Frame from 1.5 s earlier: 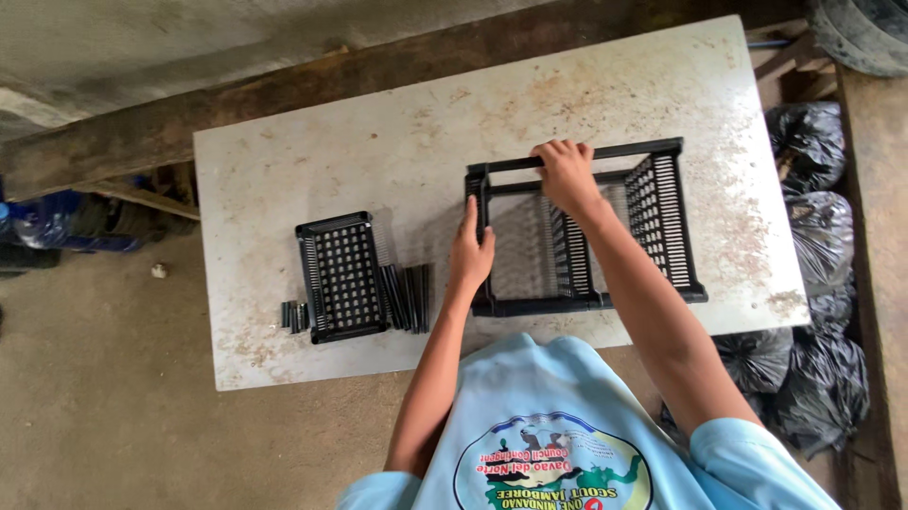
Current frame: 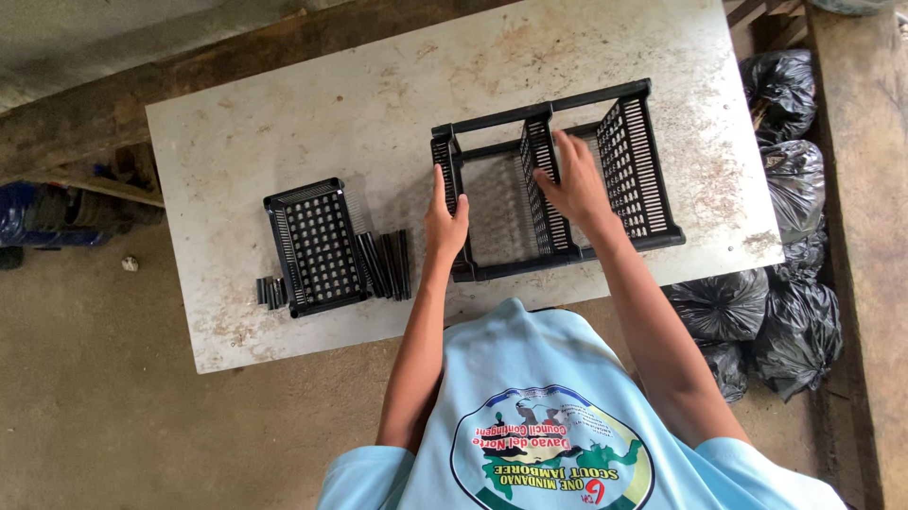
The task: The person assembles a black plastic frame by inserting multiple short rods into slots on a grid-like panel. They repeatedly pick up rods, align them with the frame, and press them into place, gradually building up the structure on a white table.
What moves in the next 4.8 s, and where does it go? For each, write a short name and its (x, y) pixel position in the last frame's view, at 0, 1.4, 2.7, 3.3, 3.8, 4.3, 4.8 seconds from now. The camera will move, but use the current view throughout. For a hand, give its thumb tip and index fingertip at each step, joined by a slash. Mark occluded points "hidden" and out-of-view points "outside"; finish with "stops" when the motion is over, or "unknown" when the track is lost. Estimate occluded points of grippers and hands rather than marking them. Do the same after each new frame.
black plastic tiered rack: (553, 187) (556, 180) (544, 124) (544, 115) stops
black perforated basket tray: (453, 201) (443, 202) (428, 157) (430, 147) stops
left hand: (464, 195)/(436, 164) (412, 185)/(423, 178) (416, 142)/(420, 175) (516, 188)/(510, 163) (463, 194)/(462, 171) (462, 196)/(445, 158) (452, 196)/(435, 159)
right hand: (538, 171)/(560, 126) (534, 164)/(562, 154) (510, 93)/(510, 71) (548, 185)/(527, 163) (529, 186)/(521, 157) (525, 183)/(517, 158) (526, 184)/(527, 152)

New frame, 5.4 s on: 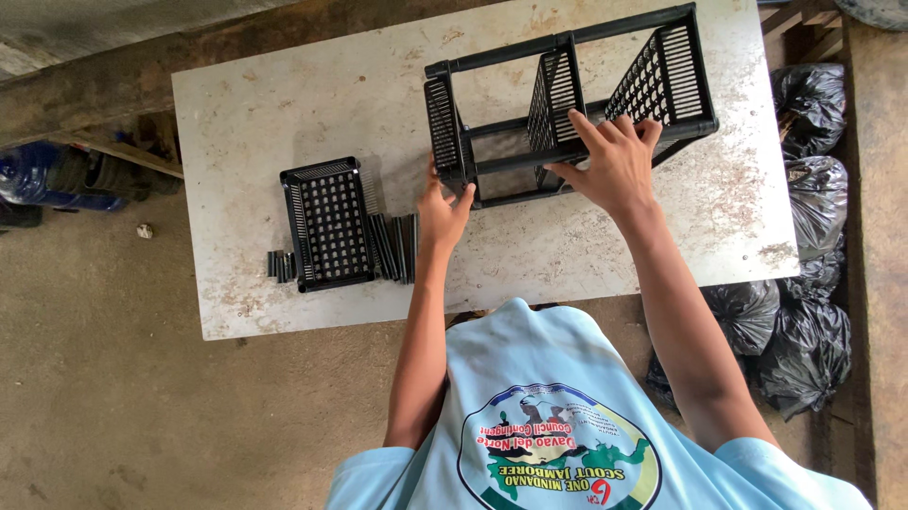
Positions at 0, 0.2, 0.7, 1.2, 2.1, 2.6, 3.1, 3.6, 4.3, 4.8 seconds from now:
black plastic tiered rack: (567, 108) (570, 122) (562, 179) (558, 177) (562, 153) (560, 153) (561, 152) (562, 150) stops
black perforated basket tray: (448, 133) (449, 140) (452, 201) (460, 191) (461, 164) (461, 161) stops
black plastic rod: (512, 198) (512, 198) (512, 198) (512, 198) (512, 198) (505, 228) (506, 232) (510, 230) (512, 182) (512, 182)
left hand: (470, 185)/(433, 144) (467, 181)/(431, 143) (457, 164)/(433, 143) (471, 166)/(442, 140) (484, 192)/(445, 155) (474, 198)/(455, 159) (472, 196)/(456, 161) (477, 193)/(455, 159) (478, 248)/(466, 225) (487, 237)/(470, 245)
right hand: (547, 169)/(570, 112) (549, 154)/(573, 105) (535, 123)/(559, 105) (536, 121)/(554, 103) (507, 216)/(511, 211) (509, 241)/(508, 225) (511, 239)/(511, 228) (512, 239)/(512, 226) (567, 257)/(584, 266) (556, 226)/(560, 221)

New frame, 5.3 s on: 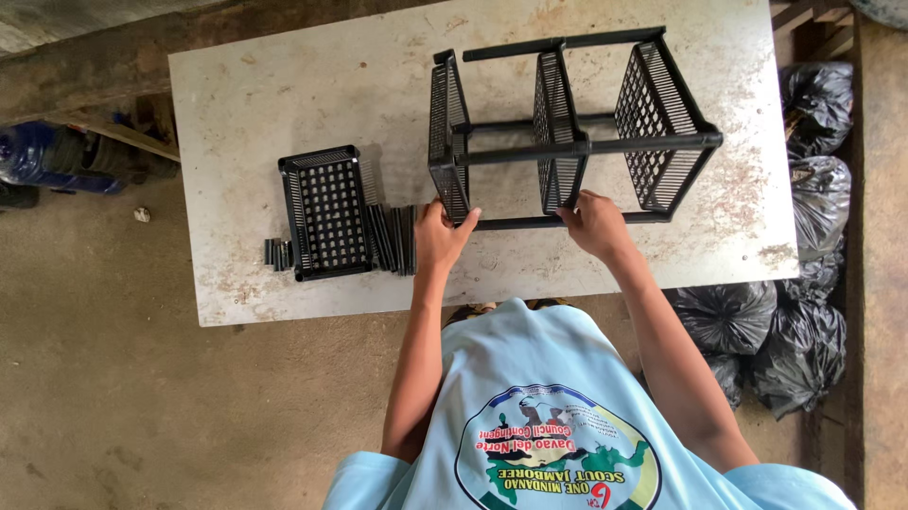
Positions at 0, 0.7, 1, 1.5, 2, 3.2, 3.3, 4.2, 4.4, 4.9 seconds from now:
black plastic tiered rack: (567, 135) (576, 140) (575, 139) (575, 137) (579, 132) (595, 136) (596, 136) (605, 131) (603, 134) (603, 112)
black perforated basket tray: (450, 137) (445, 143) (448, 142) (449, 144) (449, 138) (430, 149) (412, 161) (438, 207) (446, 212) (426, 205)
left hand: (477, 212)/(456, 215) (470, 173)/(439, 196) (470, 172)/(434, 195) (470, 166)/(439, 183) (467, 161)/(423, 119) (432, 167)/(408, 133) (399, 180)/(388, 164) (426, 265)/(420, 257) (440, 268)/(438, 268) (453, 264)/(454, 271)
right hand: (560, 211)/(582, 218) (563, 184)/(591, 179) (567, 181)/(601, 186) (565, 171)/(599, 148) (526, 197)/(528, 175) (529, 197)/(529, 174) (530, 201)/(530, 173) (540, 200)/(544, 167) (533, 207)/(533, 167) (527, 194)/(533, 155)

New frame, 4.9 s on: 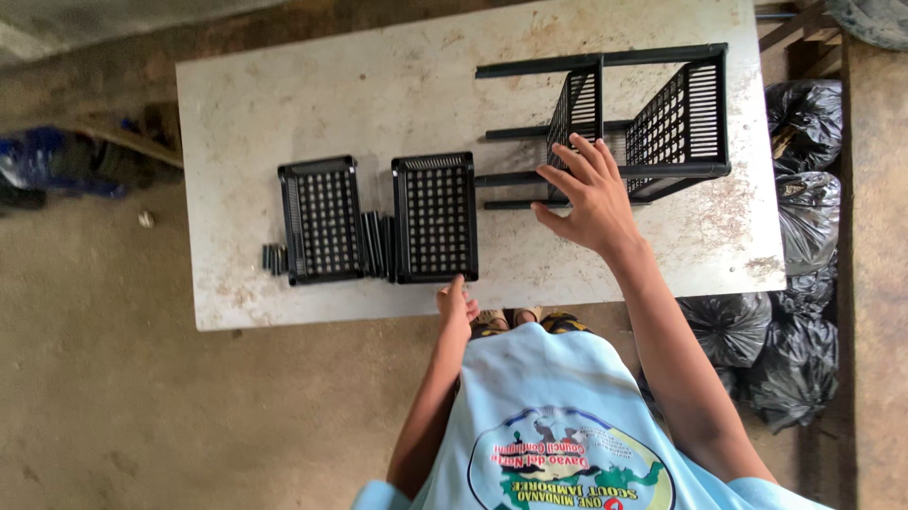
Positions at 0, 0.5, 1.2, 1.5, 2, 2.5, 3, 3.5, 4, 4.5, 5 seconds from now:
black plastic tiered rack: (610, 127) (618, 107) (619, 104) (623, 110) (626, 119) stops
black plastic rod: (522, 178) (537, 164) (563, 159) (581, 169) (570, 172) (562, 165) (576, 163) (571, 169) (570, 173) (575, 164) (579, 168)
left hand: (460, 275)/(462, 281) (543, 190)/(542, 170) (568, 177)/(561, 160) (566, 180)/(561, 162) (561, 183)/(559, 170) (559, 177)/(560, 159) (569, 174)/(566, 155) (573, 184)/(570, 151) (567, 177)/(566, 162) stops
right hand: (537, 206)/(542, 169) (568, 184)/(577, 147) (598, 170)/(604, 123) (602, 176)/(606, 131) (602, 180)/(605, 138) (599, 175)/(606, 133) (602, 172)/(607, 127) (604, 174)/(608, 131) stops

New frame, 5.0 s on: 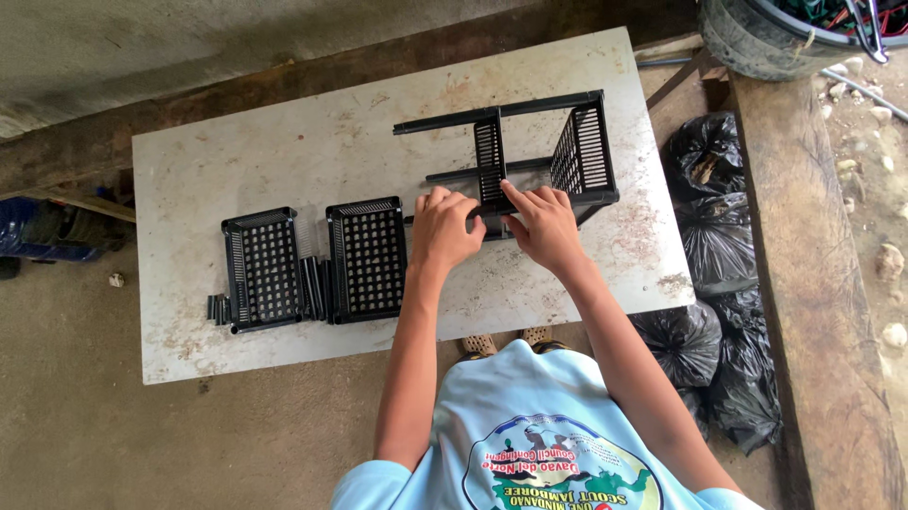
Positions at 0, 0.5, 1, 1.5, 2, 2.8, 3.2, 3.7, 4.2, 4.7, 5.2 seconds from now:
black plastic tiered rack: (522, 164) (526, 165) (528, 164) (527, 167) (529, 167) (532, 174) (527, 173) (526, 167) (527, 170) (523, 190) (537, 209)
black plastic rod: (450, 215) (451, 216) (452, 214) (449, 216) (452, 217) (422, 276) (427, 269) (426, 261) (424, 264) (399, 249) (399, 249)
black plastic rod: (438, 122) (438, 122) (438, 122) (438, 122) (438, 122) (438, 122) (438, 122) (438, 122) (438, 122) (431, 170) (447, 172)
left hand: (480, 220)/(475, 204) (481, 223)/(474, 206) (486, 224)/(478, 203) (487, 222)/(479, 202) (488, 226)/(478, 205) (429, 254)/(415, 256) (435, 267)/(429, 251) (438, 264)/(423, 247) (437, 262)/(427, 241) (469, 165)/(465, 137) (469, 179)/(474, 151)
right hand: (506, 220)/(504, 182) (510, 219)/(507, 182) (511, 217)/(508, 179) (509, 220)/(507, 181) (512, 220)/(507, 181) (512, 221)/(510, 185) (516, 229)/(515, 191) (517, 222)/(514, 185) (516, 224)/(515, 185) (514, 222)/(522, 211) (517, 172)/(520, 151)

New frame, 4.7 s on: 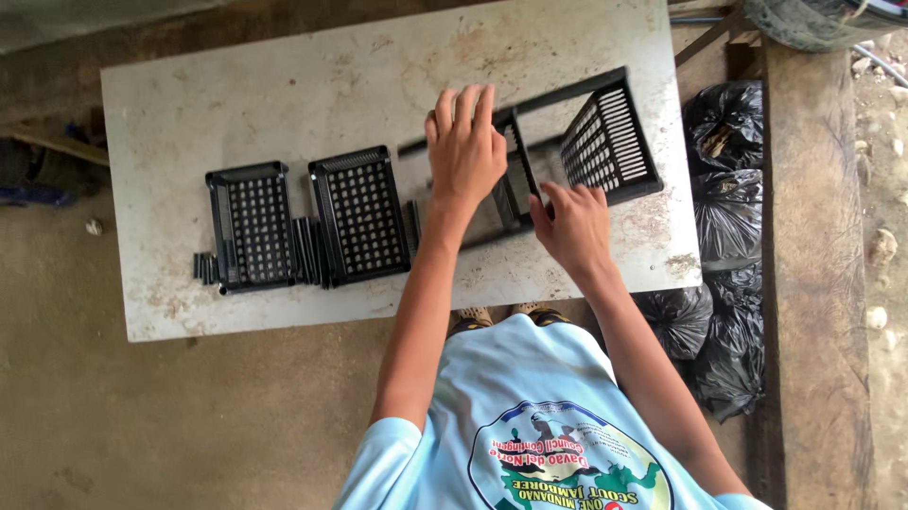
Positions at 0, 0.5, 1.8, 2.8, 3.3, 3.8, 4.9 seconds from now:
black plastic tiered rack: (546, 163) (558, 185) (555, 189) (555, 190) (552, 191) (553, 190) (561, 192)
left hand: (489, 132)/(488, 100) (484, 147)/(492, 115) (488, 146)/(480, 131) (481, 151)/(472, 137) stops
right hand: (533, 198)/(542, 186) (543, 143)/(548, 120) (524, 134)/(520, 122) stops

